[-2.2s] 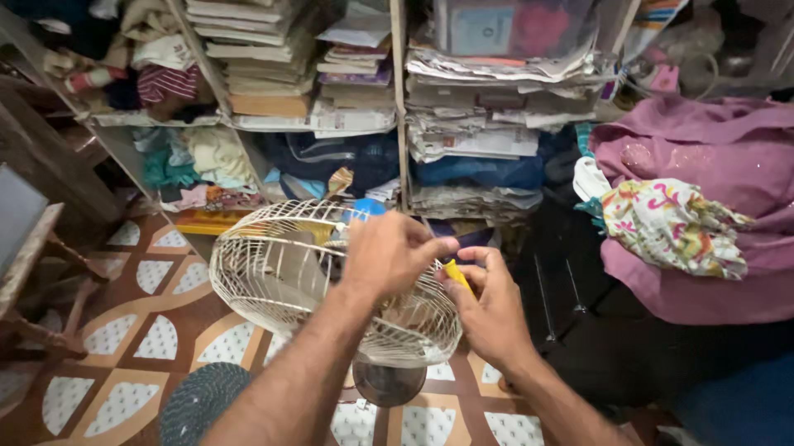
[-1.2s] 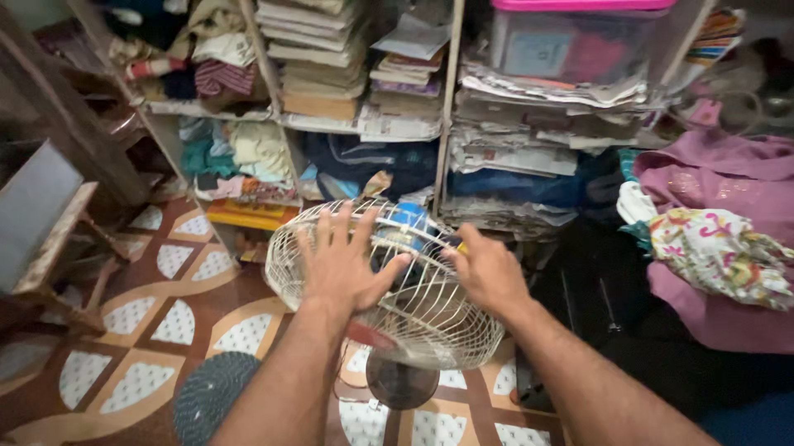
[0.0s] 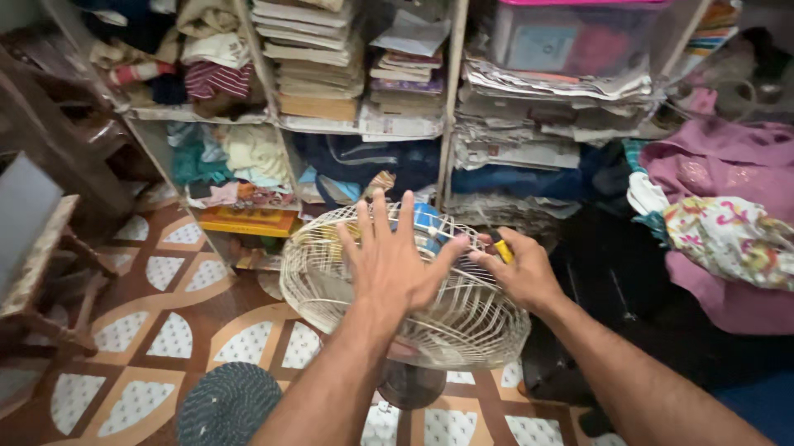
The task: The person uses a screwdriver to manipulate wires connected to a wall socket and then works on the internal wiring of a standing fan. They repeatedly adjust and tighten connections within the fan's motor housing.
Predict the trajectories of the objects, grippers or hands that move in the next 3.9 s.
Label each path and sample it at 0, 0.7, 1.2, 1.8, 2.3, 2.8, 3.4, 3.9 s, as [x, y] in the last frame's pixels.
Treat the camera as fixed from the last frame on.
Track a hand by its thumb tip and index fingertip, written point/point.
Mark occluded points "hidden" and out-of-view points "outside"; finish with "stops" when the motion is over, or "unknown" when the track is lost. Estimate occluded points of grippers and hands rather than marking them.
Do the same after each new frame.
yellow-handled screwdriver: [499, 243] [546, 339] [511, 367] [484, 381] [482, 390] [490, 370] [533, 268] [477, 234]
standing fan with white wire cage: [404, 287] [424, 288] [414, 292] [389, 293] [390, 294] [394, 290] [411, 287] [394, 276]
left hand: [465, 237]/[399, 188] [476, 241]/[402, 200] [459, 254]/[402, 205] [427, 263]/[384, 210] [422, 264]/[373, 207] [456, 256]/[397, 210] [467, 242]/[398, 202] [475, 236]/[397, 199]
right hand: [470, 258]/[478, 245] [550, 343]/[532, 351] [495, 367]/[492, 356] [471, 382]/[470, 374] [467, 392]/[468, 380] [478, 369]/[477, 363] [517, 269]/[519, 263] [472, 227]/[474, 235]

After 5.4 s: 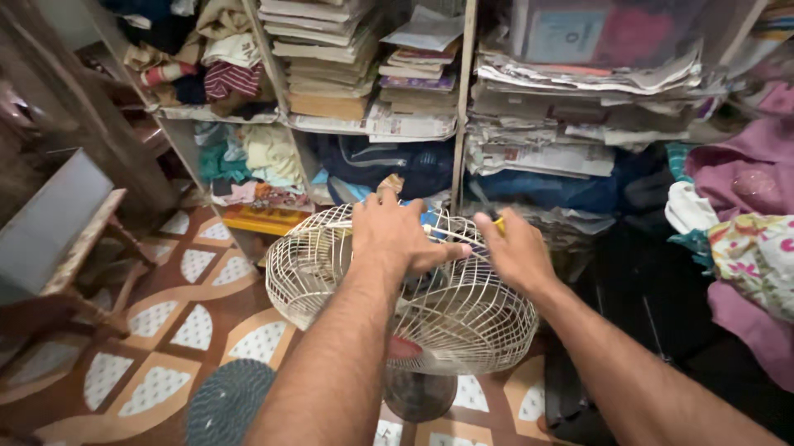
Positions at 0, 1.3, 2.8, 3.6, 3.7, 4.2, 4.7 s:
yellow-handled screwdriver: [496, 221] [446, 187] [433, 181] [402, 209] [407, 208] [504, 220] [506, 223]
standing fan with white wire cage: [402, 291] [429, 270] [404, 262] [404, 278] [400, 283] [421, 284] [433, 291]
left hand: [473, 254]/[420, 198] [421, 238]/[357, 226] [404, 319]/[339, 283] [360, 209]/[338, 216] [365, 215]/[341, 216] [399, 223]/[354, 210] [472, 217]/[413, 201]
right hand: [486, 213]/[498, 228] [434, 192]/[455, 186] [423, 194]/[455, 197] [390, 220]/[418, 228] [395, 218]/[419, 227] [488, 217]/[501, 211] [494, 229]/[501, 229]

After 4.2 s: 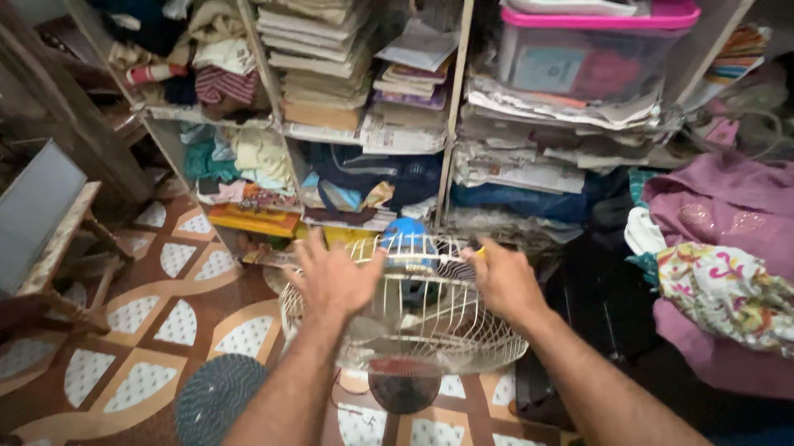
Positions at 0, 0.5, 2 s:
left hand: [386, 252]/[344, 235] [451, 250]/[399, 229] [453, 266]/[395, 228]

